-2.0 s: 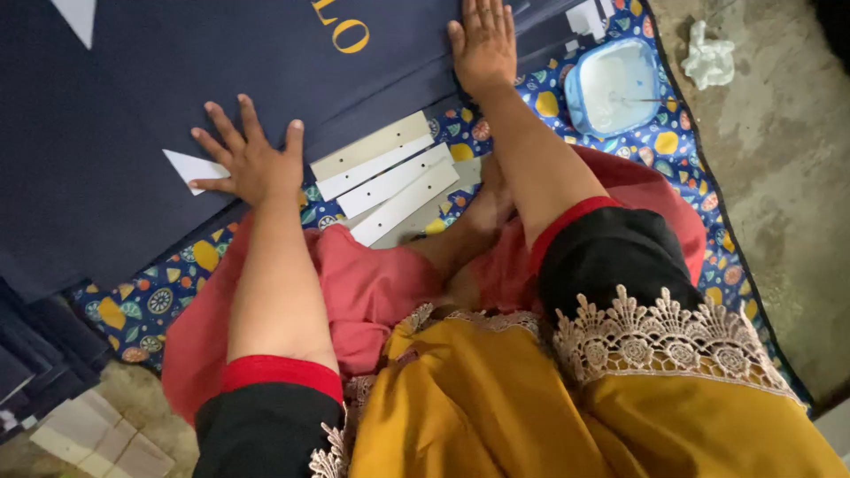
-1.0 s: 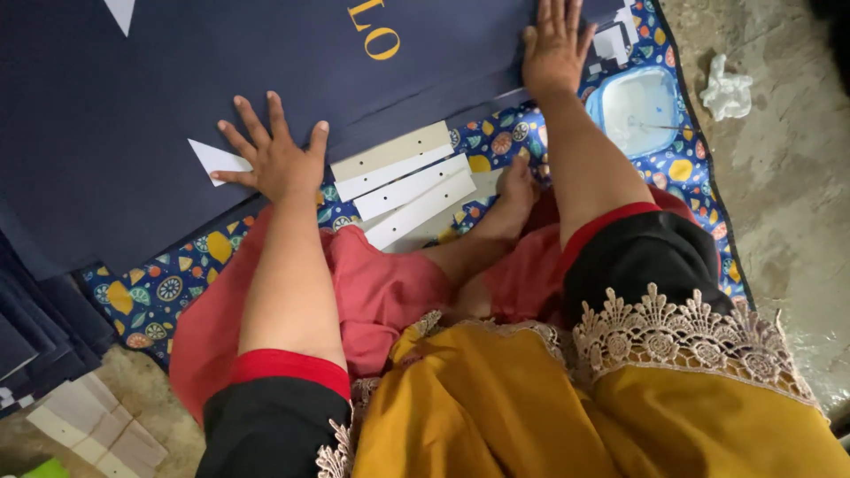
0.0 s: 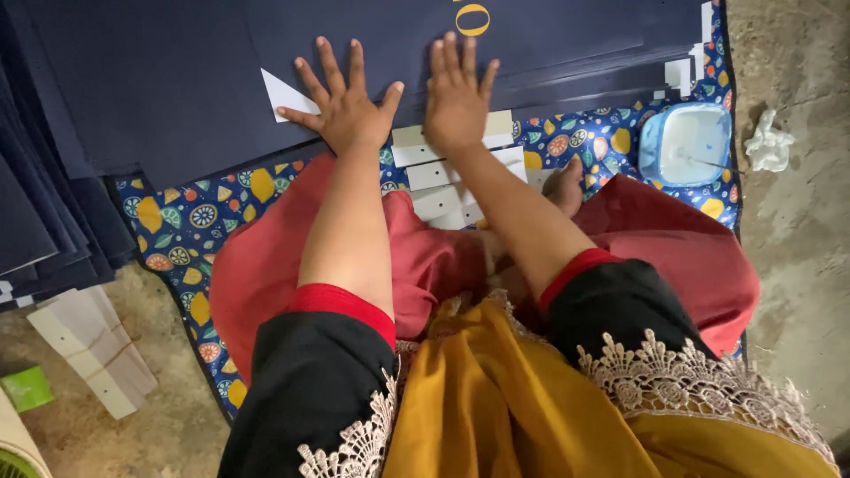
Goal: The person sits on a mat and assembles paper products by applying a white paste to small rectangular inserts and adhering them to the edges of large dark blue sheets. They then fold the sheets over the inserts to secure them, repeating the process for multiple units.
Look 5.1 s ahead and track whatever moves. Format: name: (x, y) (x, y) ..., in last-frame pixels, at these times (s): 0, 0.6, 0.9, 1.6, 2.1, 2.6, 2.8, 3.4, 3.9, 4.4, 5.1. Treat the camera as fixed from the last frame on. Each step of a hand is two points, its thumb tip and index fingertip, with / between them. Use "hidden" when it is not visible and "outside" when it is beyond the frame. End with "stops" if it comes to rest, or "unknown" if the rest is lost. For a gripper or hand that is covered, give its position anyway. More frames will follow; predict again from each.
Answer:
folded navy POLO paper bag: (438, 40) (439, 38) (425, 31) (446, 25) outside outside outside outside (449, 7) stops
left hand: (399, 83)/(354, 40) (395, 81)/(349, 38) (400, 83)/(347, 35) (339, 74)/(279, 48) (334, 71)/(261, 52) (334, 74)/(266, 52) (370, 70)/(342, 19) (402, 78)/(374, 32) (401, 81)/(375, 32) (402, 80)/(376, 33) (409, 82)/(379, 33)
right hand: (434, 81)/(437, 41) (496, 63)/(511, 26) (438, 77)/(444, 35) (486, 67)/(492, 28) (603, 37)/(635, 12) (612, 30)/(618, 36) (580, 43)/(594, 56) (566, 34)/(581, 18) (569, 44)/(579, 42) (576, 45)/(598, 8) (548, 38)/(547, 26)

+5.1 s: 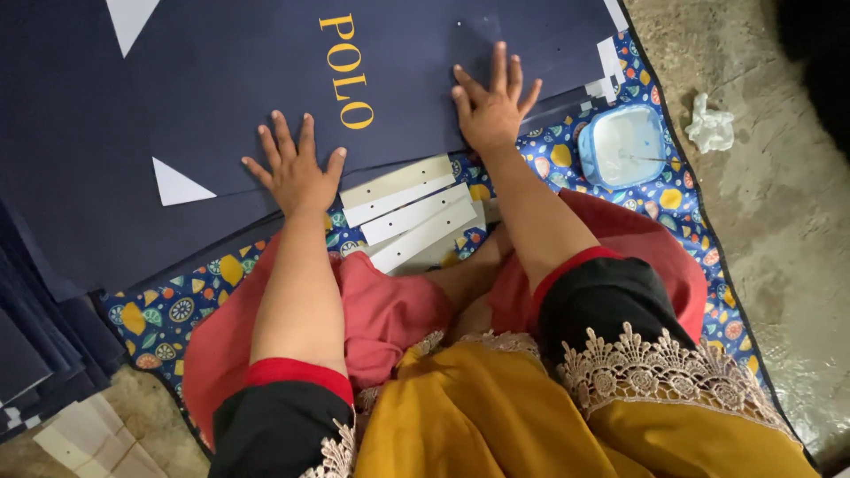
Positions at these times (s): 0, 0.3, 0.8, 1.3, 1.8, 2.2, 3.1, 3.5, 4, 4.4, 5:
folded navy POLO paper bag: (361, 82) (364, 66) (308, 72) (10, 255) outside outside stops
large navy POLO sheet with beige back: (77, 173) (77, 173) (77, 173) (77, 173) (77, 173) (77, 173) (285, 89) (261, 76) (277, 9) (181, 106) (330, 60)
left hand: (342, 152)/(307, 116) (346, 141)/(319, 121) (203, 148)/(139, 170) (27, 314)/outside (18, 342)/outside (218, 235)/(182, 199) (374, 175)/(378, 153) (404, 158)/(392, 120) (242, 46)/(269, 23) (271, 161)/(285, 172) (303, 163)/(275, 145)
right hand: (458, 87)/(458, 74) (471, 104)/(525, 112) (387, 144)/(399, 145) (175, 208)/(183, 177) (192, 227)/(194, 207) (306, 194)/(294, 175) (478, 109)/(496, 131) (449, 85)/(459, 85) (400, 149)/(402, 109) (406, 95)/(383, 95) (442, 131)/(423, 134)

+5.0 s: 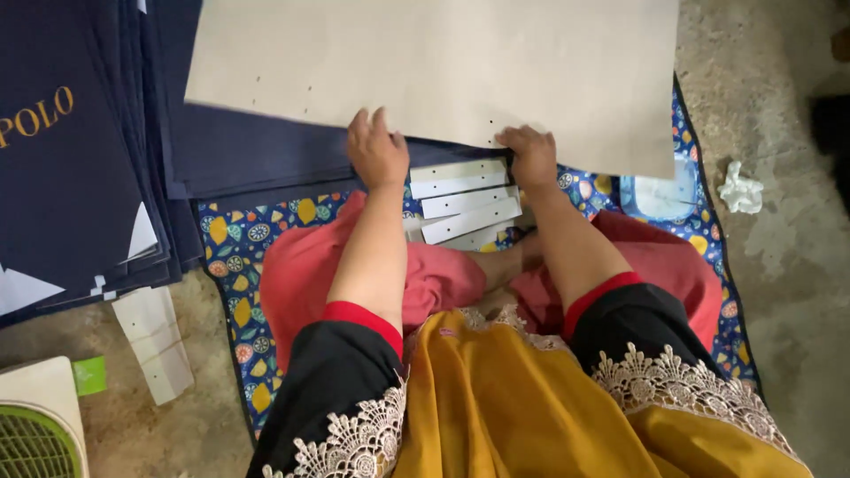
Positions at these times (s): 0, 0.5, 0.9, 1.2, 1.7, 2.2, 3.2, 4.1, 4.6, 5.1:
large navy POLO sheet with beige back: (438, 66) (401, 83) (403, 82) (404, 88) (399, 90) (387, 91) (354, 98) stops
white two-hole cardboard strip: (471, 220) (471, 220) (471, 220) (471, 220) (471, 220) (471, 220) (474, 219) (499, 183) (493, 199) (507, 190)
left hand: (397, 138)/(382, 117) (433, 170)/(410, 129) (417, 160)/(406, 132) (416, 161)/(406, 133) (416, 160)/(407, 126) (429, 164)/(405, 125) (454, 209)/(444, 189) (471, 205)/(481, 183) (476, 211)/(485, 192) (483, 202)/(494, 176)
right hand: (512, 142)/(495, 142) (512, 163)/(499, 135) (531, 161)/(498, 125) (536, 159)/(499, 122) (512, 152)/(501, 114) (509, 149)/(547, 110) (497, 187)/(514, 180) (516, 175)/(524, 159) (519, 204)/(507, 189) (539, 203)/(531, 180)

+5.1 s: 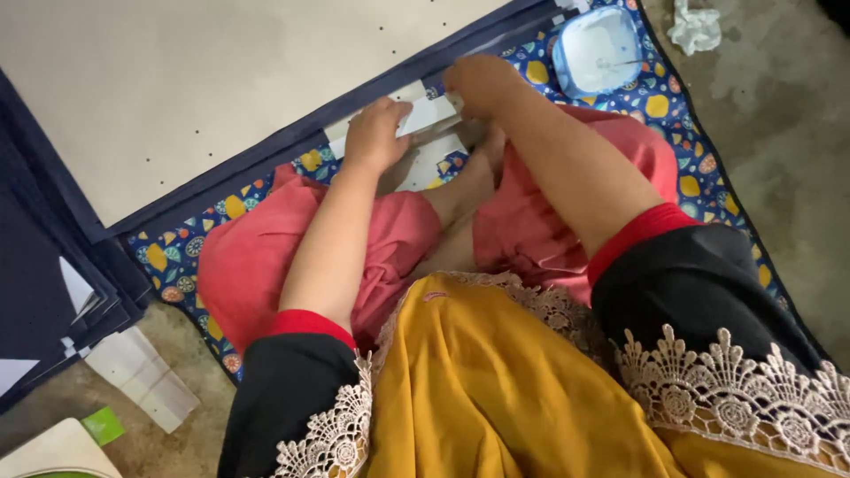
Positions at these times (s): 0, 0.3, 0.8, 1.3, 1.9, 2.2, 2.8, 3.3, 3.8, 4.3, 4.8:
white two-hole cardboard strip: (426, 116) (424, 114) (423, 112) (423, 89) (405, 46) (418, 42) (485, 29) (470, 42) (468, 40) (468, 39) (457, 24)
thin glue applicator stick: (623, 64) (623, 64) (623, 64) (623, 64) (623, 64) (623, 64) (577, 55) (559, 54) (562, 61) (566, 56) outside
left hand: (410, 137)/(412, 104) (414, 136)/(409, 97) (411, 139)/(412, 92) (421, 131)/(407, 95) (398, 92)/(403, 99) (401, 100)/(403, 87) (454, 81)/(446, 64) (434, 87)/(429, 72) (431, 81)/(427, 76) (427, 78)/(426, 58) (404, 63)/(406, 39)
right hand: (468, 118)/(453, 94) (460, 121)/(443, 96) (451, 119)/(436, 97) (447, 89)/(436, 70) (494, 12)/outside (651, 31)/(675, 38) (591, 52)/(592, 52) (563, 49)/(570, 52) (570, 52)/(580, 62) (577, 46)/(587, 60) outside

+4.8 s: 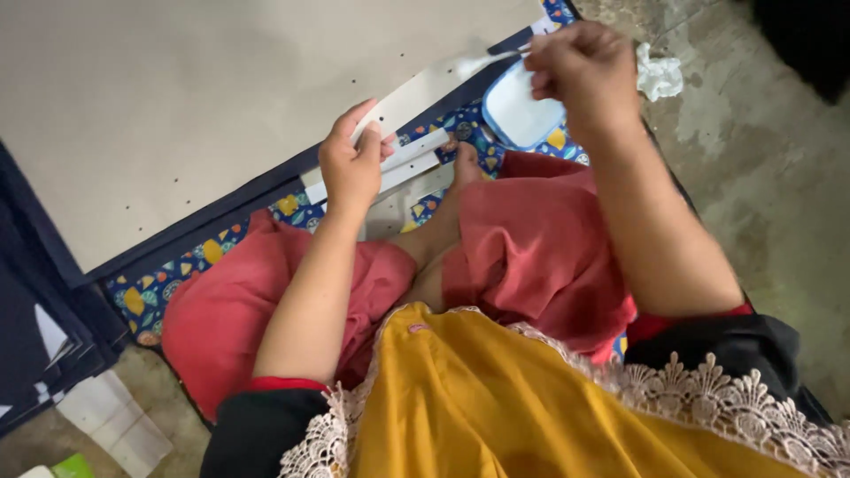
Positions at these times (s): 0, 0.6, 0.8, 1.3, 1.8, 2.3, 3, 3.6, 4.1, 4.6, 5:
white two-hole cardboard strip: (414, 96) (389, 94) (385, 98) (375, 88) (368, 84) (390, 80) (388, 78) (315, 99) stops
thin glue applicator stick: (494, 58) (393, 113) (430, 72) (428, 80) (432, 81) (398, 114) (398, 125) (446, 77) (444, 82) stops
left hand: (369, 127)/(372, 105) (362, 136)/(364, 113) (361, 138)/(366, 113) (355, 135)/(357, 110) (356, 134)/(354, 110) (367, 141)/(369, 113) (361, 142)/(360, 111) (329, 137)/(285, 122) (381, 187)/(379, 171) (393, 192)/(386, 160) (398, 185)/(391, 162)
right hand: (535, 52)/(534, 63) (422, 105)/(433, 112) (461, 74)/(472, 87) (454, 90)/(461, 99) (464, 94)/(473, 102) (424, 126)/(435, 131) (423, 140)/(438, 146) (482, 76)/(494, 90) (479, 76)/(492, 88) (472, 78)/(488, 91) (471, 77)/(485, 91)

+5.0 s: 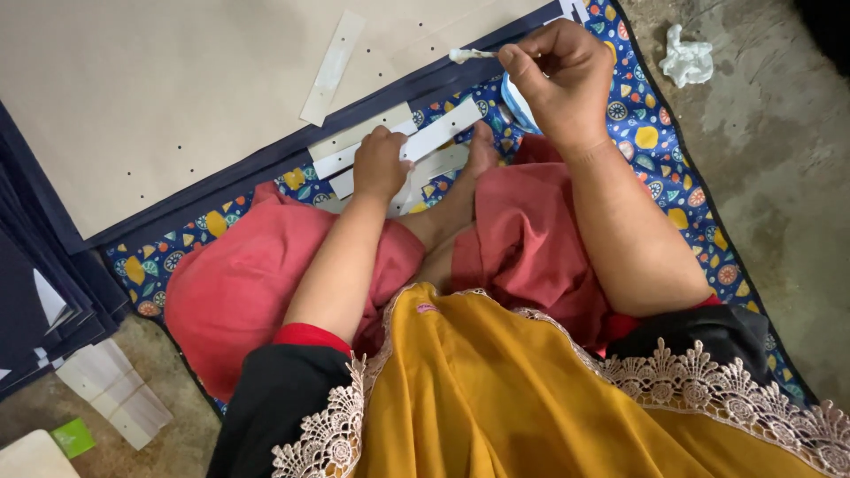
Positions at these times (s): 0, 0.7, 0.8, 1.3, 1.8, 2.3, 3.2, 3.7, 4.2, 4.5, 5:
white two-hole cardboard strip: (436, 133) (431, 131) (432, 131) (432, 133) (432, 132) (434, 127) (447, 113) (412, 53) (402, 35) (380, 20) (357, 14)
white two-hole cardboard strip: hidden hidden hidden hidden hidden hidden (440, 126) (469, 83) stops
thin glue applicator stick: (475, 54) (470, 57) (469, 58) (468, 61) (467, 61) (468, 61) (471, 59) (468, 58) (478, 26) (423, 96) (431, 92)
left hand: (412, 164)/(405, 139) (393, 160)/(402, 161) (391, 160)/(400, 161) (399, 156)/(396, 154) (391, 161)/(395, 163) (392, 159)/(408, 143) (406, 144)/(414, 143) (408, 117)/(401, 80) (415, 115)/(414, 70) (415, 123)/(405, 58) (399, 122)/(395, 55)
right hand: (506, 47)/(519, 63) (498, 49)/(511, 62) (497, 50)/(510, 63) (494, 52)/(508, 66) (494, 52)/(509, 67) (492, 53)/(508, 65) (498, 48)/(512, 60) (494, 49)/(511, 62) (505, 40)/(517, 53) (438, 123)/(450, 129) (447, 114)/(476, 118)

